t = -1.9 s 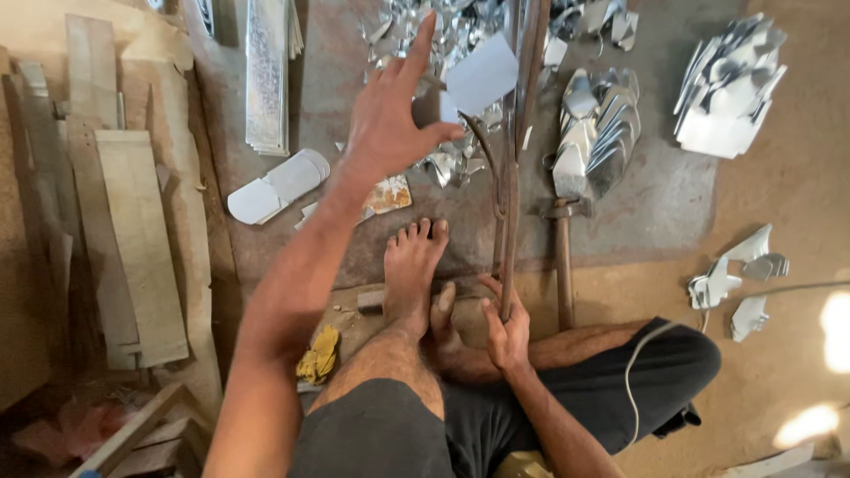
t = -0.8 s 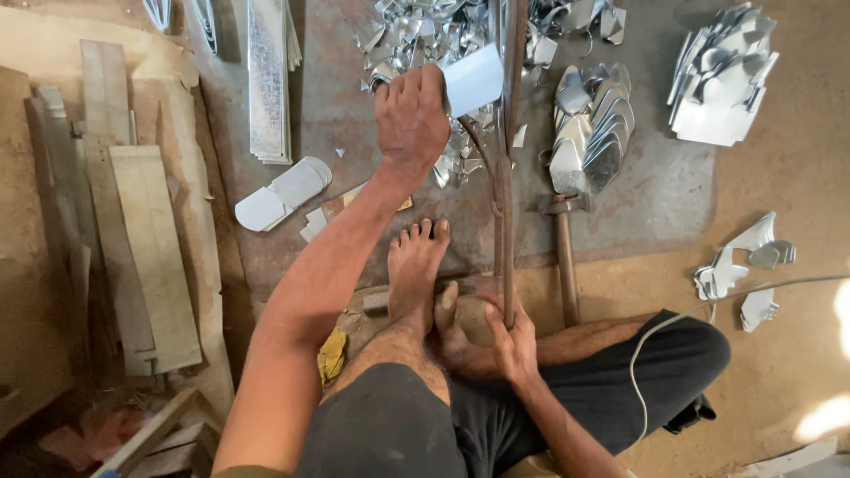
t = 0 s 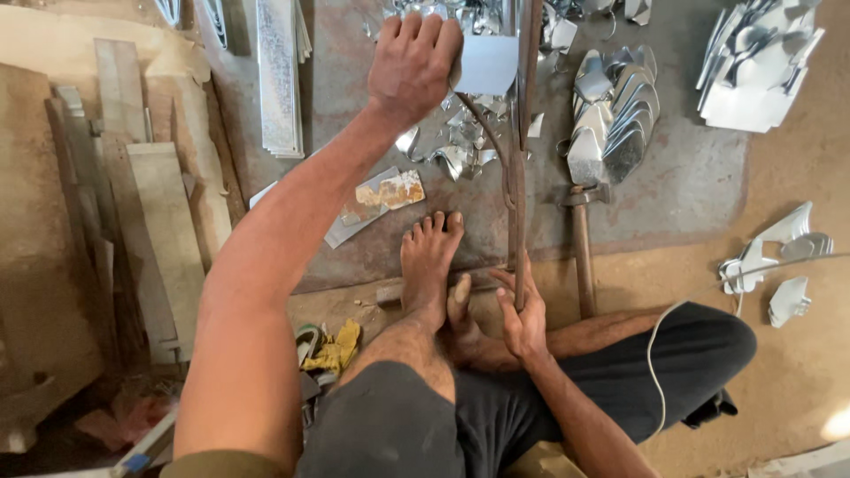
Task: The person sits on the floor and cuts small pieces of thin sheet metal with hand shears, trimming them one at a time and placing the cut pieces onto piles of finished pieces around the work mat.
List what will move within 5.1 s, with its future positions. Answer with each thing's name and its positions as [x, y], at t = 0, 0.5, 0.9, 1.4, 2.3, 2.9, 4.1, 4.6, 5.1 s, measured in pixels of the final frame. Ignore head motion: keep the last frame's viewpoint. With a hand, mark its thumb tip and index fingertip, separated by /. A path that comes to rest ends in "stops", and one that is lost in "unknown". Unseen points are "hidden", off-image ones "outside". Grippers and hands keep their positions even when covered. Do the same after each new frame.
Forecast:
small silver sheet metal blank: [473, 64] [468, 66] [470, 71] [472, 65] [452, 238] [473, 158] [472, 108] [467, 99] [469, 97]
left hand: [446, 49]/[443, 44] [451, 41]/[447, 39] [455, 45]/[459, 37] [467, 32]/[466, 27] [434, 192]/[471, 192] [473, 177]/[458, 128] [470, 135]/[470, 47] [465, 127]/[473, 34] [465, 126]/[474, 34]
right hand: [500, 292]/[507, 265] [498, 296]/[503, 271] [500, 299]/[499, 281] [500, 301]/[521, 266] [481, 263]/[482, 270] [475, 222]/[472, 230] [501, 315]/[499, 294] [492, 301]/[515, 263] [504, 302]/[516, 267]

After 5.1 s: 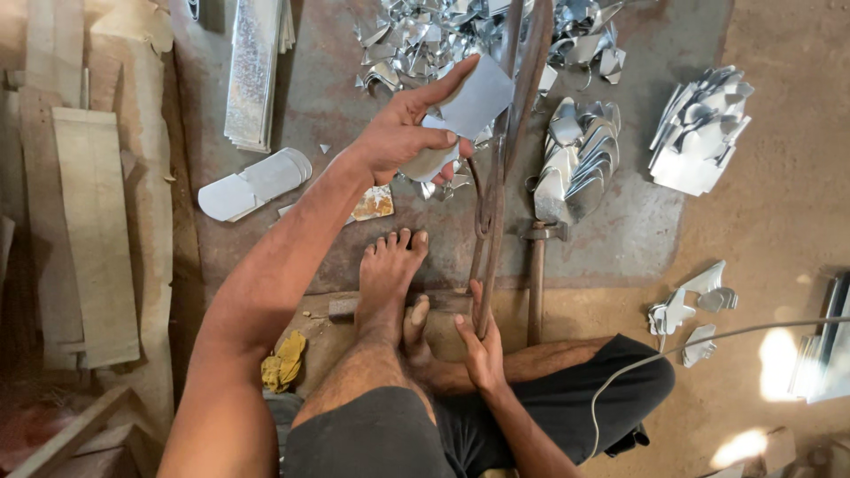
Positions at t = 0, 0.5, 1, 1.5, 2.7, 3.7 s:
small silver sheet metal blank: [460, 118] [461, 118] [463, 116] [461, 115] [464, 104] [477, 98]
left hand: [452, 145]/[474, 58] [455, 144]/[481, 55] [456, 144]/[480, 58] [454, 141]/[486, 60] [450, 147]/[459, 31] [450, 81]/[448, 83]

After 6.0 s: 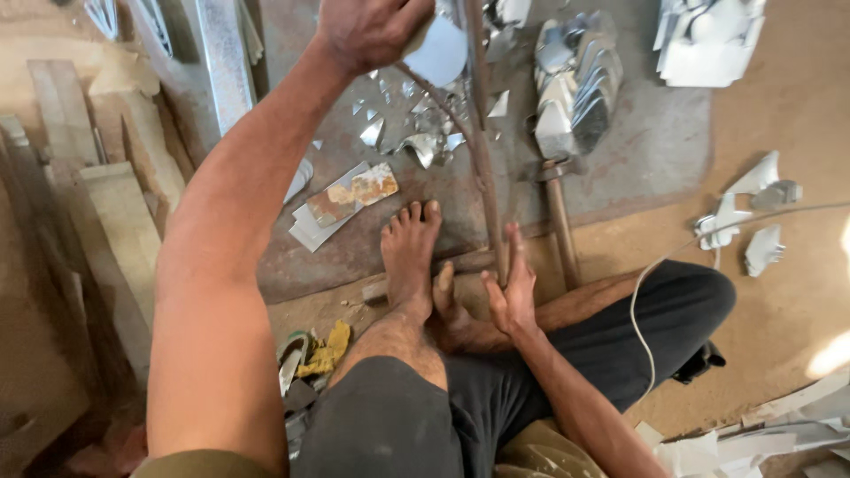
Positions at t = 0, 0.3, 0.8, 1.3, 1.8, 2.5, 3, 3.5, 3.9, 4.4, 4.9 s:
large rusty hand shears: [477, 113] [474, 91] stops
small silver sheet metal blank: [433, 48] [433, 50] [270, 177] [277, 175] stops
rust-stained sheet metal blanks: [353, 194] [353, 194] [353, 194] [353, 194] [355, 173] [345, 177] [358, 179] [423, 224] [427, 197] [437, 202] [419, 199]
left hand: [422, 8]/[415, 9] [429, 3]/outside [297, 192]/[255, 162] [288, 201]/[256, 165] [361, 212]/[338, 178] [361, 208]/[337, 191] [359, 207]/[339, 171] [401, 256]/[405, 209] [429, 250]/[425, 179] [455, 250]/[453, 156] [448, 249]/[452, 164]
right hand: [485, 276]/[512, 233] [477, 247]/[516, 206] [486, 202]/[569, 159] [466, 271]/[483, 236] [513, 390]/[504, 385] [478, 256]/[469, 249] [448, 248]/[440, 238] [387, 215]/[388, 154] [415, 212]/[420, 139] [444, 211]/[447, 133] [437, 217]/[439, 133]

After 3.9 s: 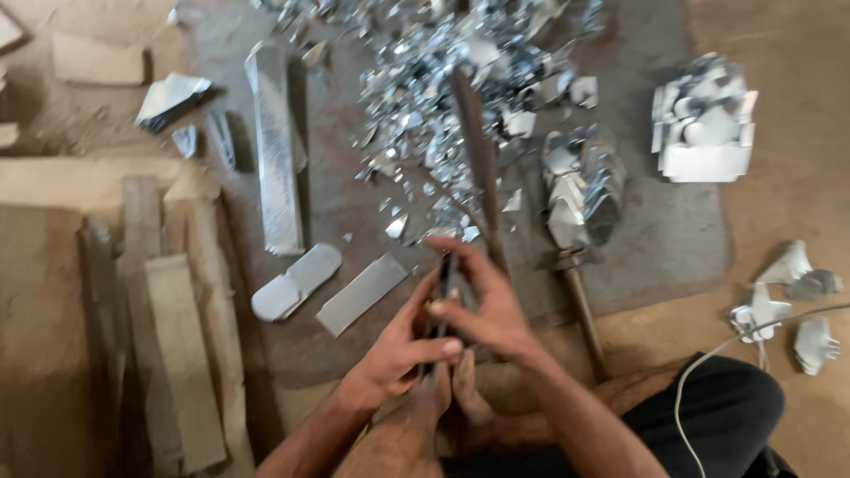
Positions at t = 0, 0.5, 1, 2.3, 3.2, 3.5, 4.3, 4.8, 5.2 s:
rust-stained sheet metal blanks: [440, 312] [463, 314] [453, 311] [438, 312] [460, 314] [471, 317] [506, 274] [495, 290] [496, 273]
left hand: [448, 348]/[445, 276] [474, 351]/[471, 258] [467, 349]/[470, 265] [443, 349]/[441, 266] [478, 346]/[474, 265] [482, 355]/[478, 270] [493, 327]/[493, 227] [454, 282]/[493, 252] [490, 311]/[492, 239]
right hand: [435, 311]/[440, 243] [462, 311]/[464, 239] [456, 317]/[457, 239] [442, 324]/[454, 247] [474, 390]/[489, 249] [455, 385]/[469, 296] [489, 283]/[485, 277] [498, 285]/[498, 281] [492, 279]/[492, 273]

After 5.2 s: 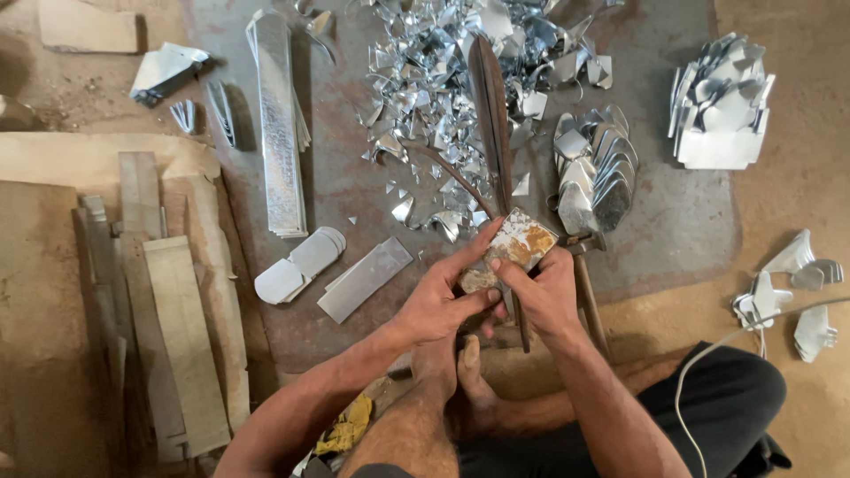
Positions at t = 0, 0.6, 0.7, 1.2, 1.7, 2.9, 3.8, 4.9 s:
large rusty hand shears: [502, 189] [506, 211] [508, 209] [510, 200] [508, 191] [498, 188] [498, 188] [508, 207]
rust-stained sheet metal blanks: [505, 258] [488, 82] [497, 101] [502, 108] [499, 110] [529, 288] [512, 202] [526, 135]
left hand: [499, 297]/[502, 223] [465, 119]/[479, 38] [480, 131]/[500, 56] [488, 133]/[507, 63] [484, 135]/[501, 68] [491, 287]/[530, 255] [462, 190]/[469, 167] [477, 122]/[464, 149]
right hand: [500, 264]/[499, 258] [502, 371]/[503, 362] [501, 369]/[500, 359] [506, 353]/[518, 321] [503, 344]/[521, 307] [537, 340]/[558, 295] [510, 297]/[532, 256] [510, 362]/[508, 341]

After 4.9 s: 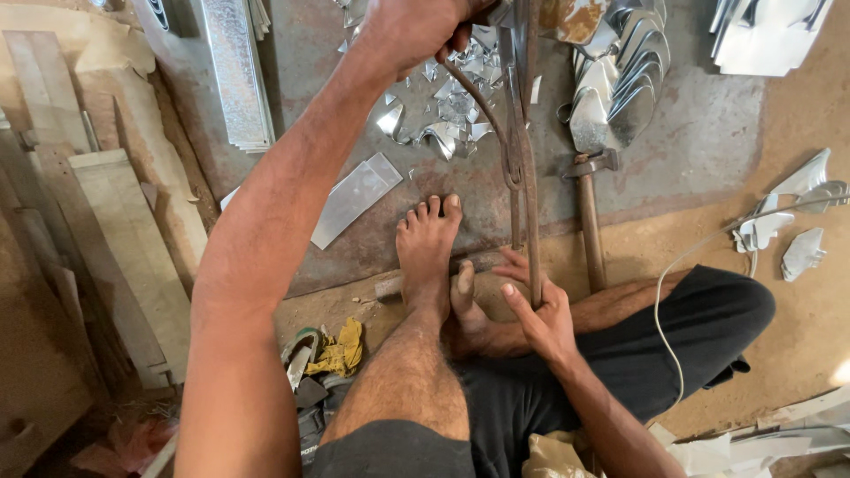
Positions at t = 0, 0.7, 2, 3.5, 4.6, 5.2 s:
large rusty hand shears: [521, 113] [516, 87] [520, 119] [524, 79] stops
rust-stained sheet metal blanks: [547, 16] outside [527, 21] [411, 150] [390, 173] [447, 174]
left hand: outside/[467, 35] outside [487, 21]/outside [391, 191]/[395, 155] [366, 179]/[366, 149] [395, 163]/[359, 86]
right hand: [506, 287]/[504, 265] [511, 253]/[531, 223] [492, 292]/[510, 268] [405, 175]/[405, 184] [417, 209]/[421, 127] [456, 188]/[462, 183]

